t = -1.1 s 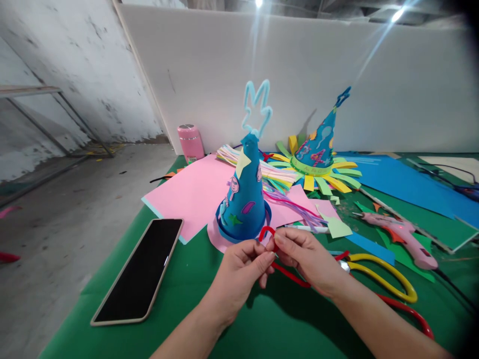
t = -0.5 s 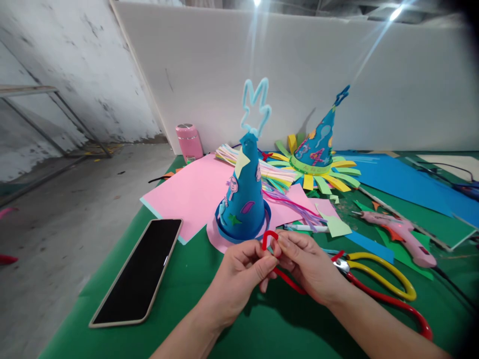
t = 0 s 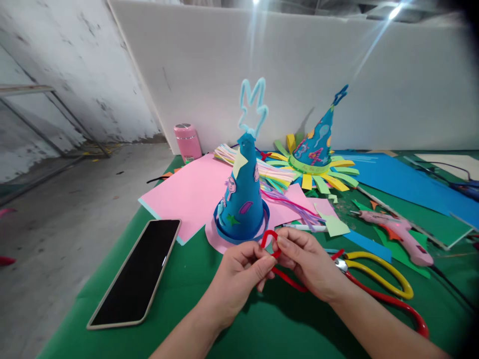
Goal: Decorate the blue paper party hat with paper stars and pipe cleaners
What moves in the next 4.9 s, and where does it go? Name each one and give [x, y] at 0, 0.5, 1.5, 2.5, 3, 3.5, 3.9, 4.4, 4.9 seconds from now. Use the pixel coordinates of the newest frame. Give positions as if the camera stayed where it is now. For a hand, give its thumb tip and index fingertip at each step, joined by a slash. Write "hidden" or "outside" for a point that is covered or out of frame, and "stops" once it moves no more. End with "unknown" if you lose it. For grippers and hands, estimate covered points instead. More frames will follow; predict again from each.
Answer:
red pipe cleaner: [275, 270] [274, 269] [271, 266] [271, 262] [271, 257] [267, 253] [266, 252] [280, 264] [279, 253]
left hand: [277, 257]/[269, 268] [274, 254]/[267, 265] [272, 250]/[265, 262] [272, 251]/[263, 263] [269, 249]/[261, 260] [263, 246]/[264, 262] [257, 248]/[259, 268] [277, 261]/[269, 285] [278, 258]/[278, 254]
right hand: [278, 239]/[276, 253] [278, 240]/[277, 255] [271, 240]/[272, 253] [279, 265]/[277, 271] [281, 259]/[276, 261] [274, 259]/[267, 254] [287, 251]/[273, 247] [292, 259]/[287, 262] [294, 251]/[287, 252]

